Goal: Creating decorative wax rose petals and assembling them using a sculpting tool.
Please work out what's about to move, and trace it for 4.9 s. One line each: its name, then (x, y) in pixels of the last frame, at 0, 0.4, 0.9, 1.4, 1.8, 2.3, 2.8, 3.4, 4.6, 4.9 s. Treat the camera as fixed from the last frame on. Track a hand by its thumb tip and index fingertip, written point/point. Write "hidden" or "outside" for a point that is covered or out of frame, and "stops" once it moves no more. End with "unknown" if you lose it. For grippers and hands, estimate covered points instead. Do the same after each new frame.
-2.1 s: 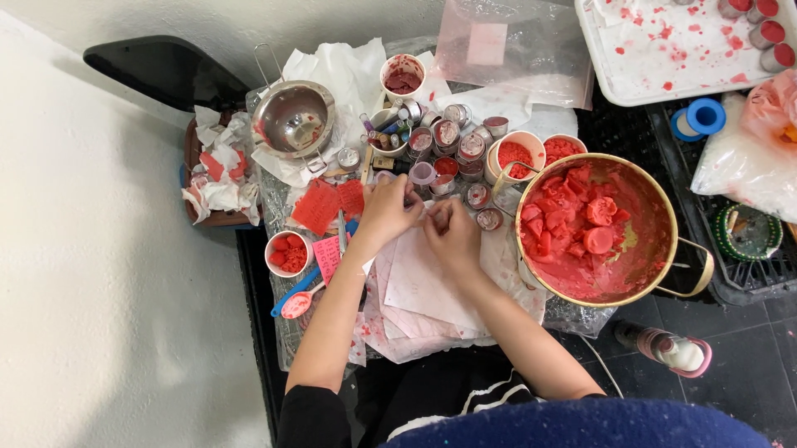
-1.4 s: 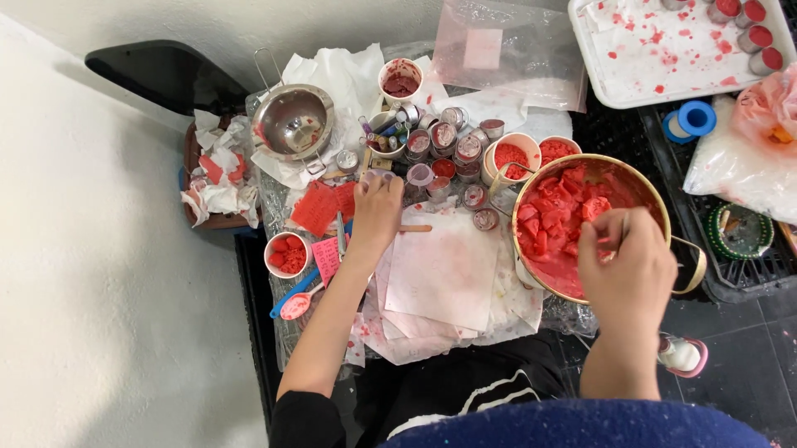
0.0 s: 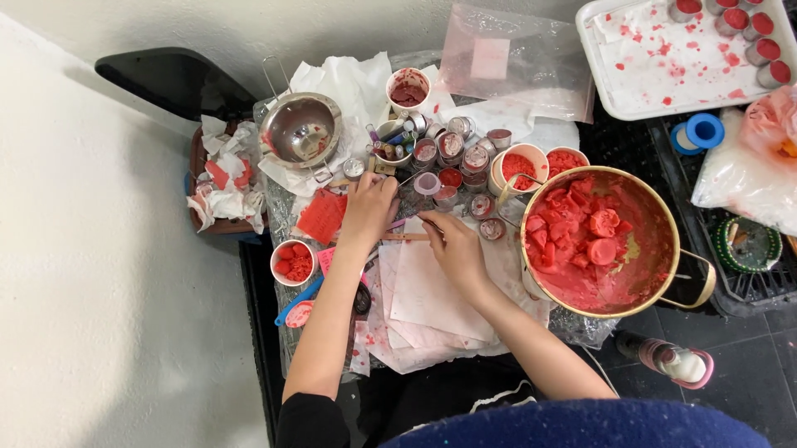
slim metal sculpting tool: (408, 179) (407, 177) (405, 176) (406, 175) (410, 193) (416, 217) (423, 243) hidden (430, 245) (430, 245)
left hand: (397, 202)/(394, 190) (392, 204)/(394, 184) (395, 207)/(395, 186) (403, 195)/(397, 191) (498, 209)/(485, 202) (520, 220)/(513, 206) (389, 265)/(385, 266) (489, 227)/(507, 199) (455, 265)/(455, 254) (377, 286)/(370, 271)
right hand: (426, 226)/(423, 212) (420, 218)/(414, 202) (421, 216)/(415, 199) (423, 217)/(420, 202) (440, 258)/(442, 254) (439, 265)/(443, 250) (440, 287)/(435, 264) (602, 321)/(623, 322) (715, 313)/(699, 302) (712, 297)/(714, 254)

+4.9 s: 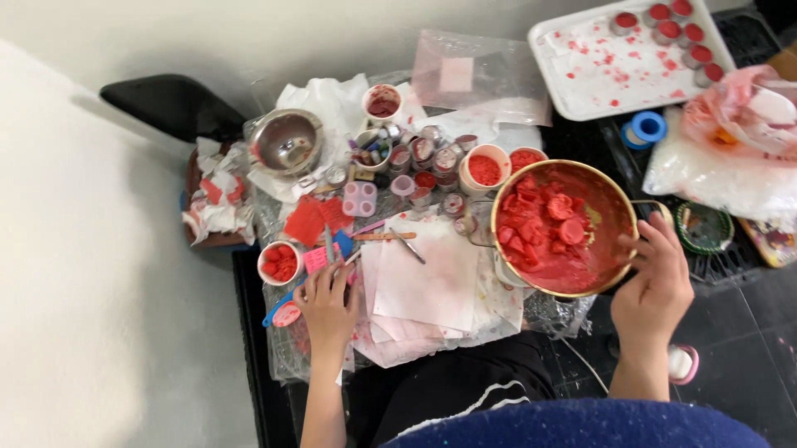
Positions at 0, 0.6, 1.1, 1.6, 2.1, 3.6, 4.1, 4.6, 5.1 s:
black-handled scissors: (330, 255) (330, 255) (312, 272) (309, 275) (306, 260) (307, 271) (307, 270) (307, 261) (303, 255)
left hand: (356, 282)/(348, 268) (337, 297)/(324, 280) (351, 305)/(339, 297) (348, 305)/(333, 296) (346, 273)/(337, 270) (335, 283)/(326, 283) (336, 285)/(327, 285) (354, 285)/(344, 276) (338, 269)/(331, 266)
right hand: (651, 265)/(646, 224) (563, 248)/(560, 239) (365, 295)/(355, 278) (366, 262)/(362, 255) (352, 258)/(356, 254) (352, 274)/(356, 269) (355, 277)/(352, 271) (356, 271)/(355, 266) (515, 253)/(513, 247)

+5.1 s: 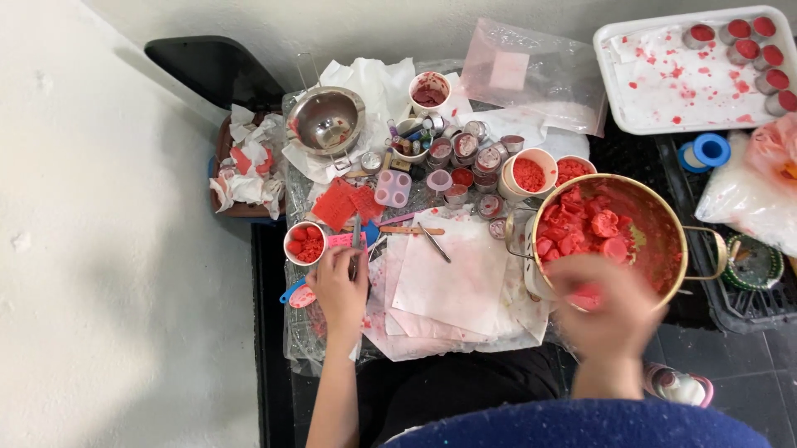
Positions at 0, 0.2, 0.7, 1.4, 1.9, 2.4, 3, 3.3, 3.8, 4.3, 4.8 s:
red wax sheet: (366, 202) (366, 202) (367, 201) (415, 262) (412, 260) (414, 259) (430, 270) (442, 271) (443, 266) (454, 263) (447, 257)
black-handled scissors: (356, 246) (361, 262) stops
left hand: (366, 258)/(359, 255) (370, 249)/(363, 245) (373, 212)/(358, 189) (412, 265)/(405, 254) (413, 262)/(409, 256) (416, 263)/(406, 255) (434, 264)/(433, 256) (432, 265)/(430, 260) (426, 265)/(425, 264) (432, 269)/(432, 264) (415, 267)/(415, 263)
right hand: (561, 269)/(560, 262) (639, 252)/(624, 244) (577, 253)/(593, 228) (433, 291)/(439, 263) (446, 275)/(437, 269) (444, 271)/(438, 263) (445, 265)/(440, 260) (443, 268)/(443, 260) (451, 262)/(446, 248) (441, 270)/(438, 266) (488, 289)/(484, 284)

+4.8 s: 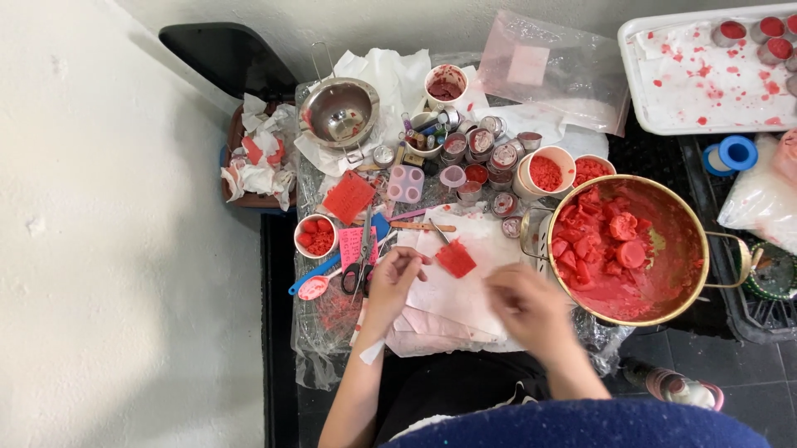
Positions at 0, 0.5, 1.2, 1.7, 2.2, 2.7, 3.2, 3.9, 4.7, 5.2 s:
pink tweezers: (407, 214) (407, 214) (415, 221) (473, 250) (478, 265) (478, 273) (479, 271) (475, 268) (484, 272) (490, 272)
small red wax petal: hidden hidden hidden (422, 249) (432, 257) (435, 257) (436, 255) (445, 267) stops
left hand: (420, 262)/(421, 258) (395, 218)/(392, 212) (393, 226)/(391, 224) (429, 255)/(422, 244) (429, 262)/(422, 250) (434, 263)/(428, 251) (432, 263)/(424, 246) (441, 280)/(441, 267) stops
right hand: (493, 287)/(490, 282) (611, 248)/(618, 240) (438, 260)/(438, 239) (458, 251)/(456, 247) (457, 267)/(456, 260) (451, 268)/(457, 259) (455, 267)/(460, 259) (460, 275)/(461, 263) (461, 274)/(465, 266) (465, 273)/(472, 267)

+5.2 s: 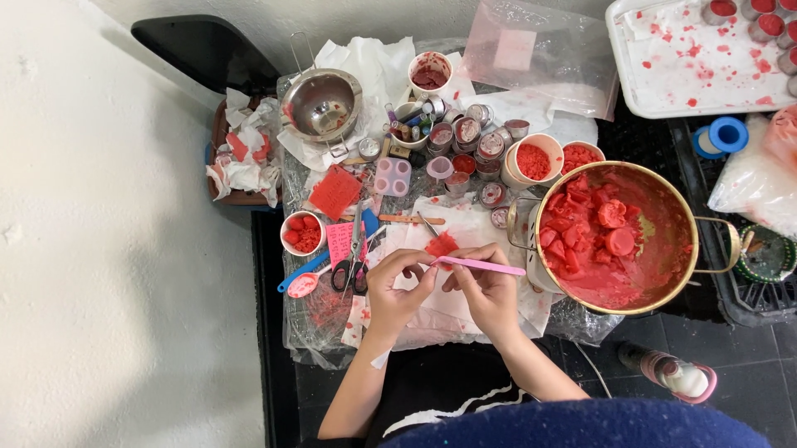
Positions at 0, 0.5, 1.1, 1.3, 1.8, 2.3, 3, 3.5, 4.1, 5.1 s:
pink tweezers: (482, 265) (489, 277) (468, 264) (481, 258) (486, 256) (461, 256) (462, 251) (461, 254) (453, 255) (450, 247)
red wax sheet: (441, 245) (441, 245) (441, 245) (441, 250) (445, 253) (421, 268) (417, 266) (413, 260) (411, 266) (418, 255)
small red wax petal: (436, 261) (418, 258) hidden hidden hidden hidden hidden hidden hidden hidden
left hand: (434, 268)/(430, 257) (412, 262)/(419, 256) (317, 235)/(309, 233) (330, 236)/(321, 232) (437, 257)/(427, 248) (414, 258)/(413, 246) (423, 264)/(417, 238) (422, 262)/(415, 247) (424, 259)/(422, 255) (435, 263)/(433, 253)
right hand: (457, 267)/(464, 260) (462, 270)/(474, 266) (448, 264)/(453, 256) (463, 259)/(464, 247) (473, 258)/(472, 239) (442, 260)/(440, 253) (441, 257)/(446, 247) (443, 257)/(443, 250) (436, 263)/(434, 260) (443, 259)/(441, 259)

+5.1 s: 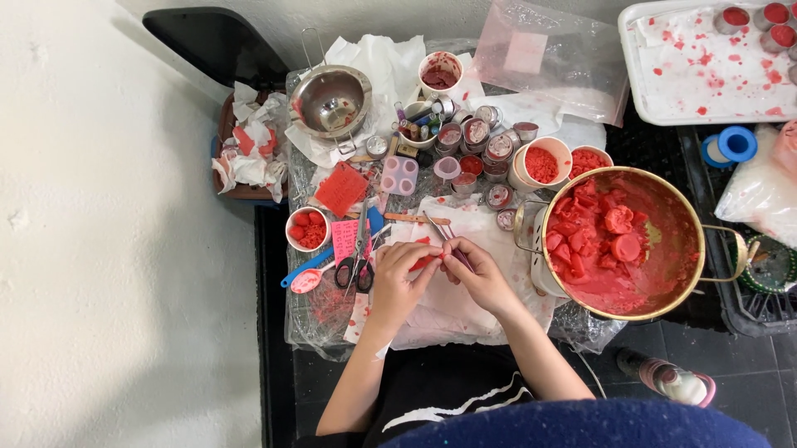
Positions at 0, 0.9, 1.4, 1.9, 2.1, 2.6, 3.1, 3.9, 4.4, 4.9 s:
pink tweezers: (455, 246) (560, 239) (635, 234) (535, 285) (486, 275) (480, 274) (485, 276) (485, 268) (485, 274) (478, 265)
small red wax petal: hidden (432, 256) (435, 257) (441, 260) (438, 261) (437, 258) (444, 254) stops
left hand: (439, 262)/(437, 251) (425, 262)/(420, 259) (429, 261)/(431, 253) (440, 268)/(440, 258) (440, 272)/(438, 257) (441, 266)/(435, 255) (440, 263)/(436, 253) (445, 267)/(438, 249) (442, 265)/(435, 248) (449, 267)/(445, 252)
right hand: (446, 258)/(444, 258) (587, 250)/(592, 248) (601, 234)/(611, 226) (531, 279)/(514, 269) (477, 275)/(474, 268) (467, 272)/(471, 262) (472, 269)/(470, 265) (476, 264)/(468, 260) (470, 271)/(465, 265) (468, 260)/(469, 258)

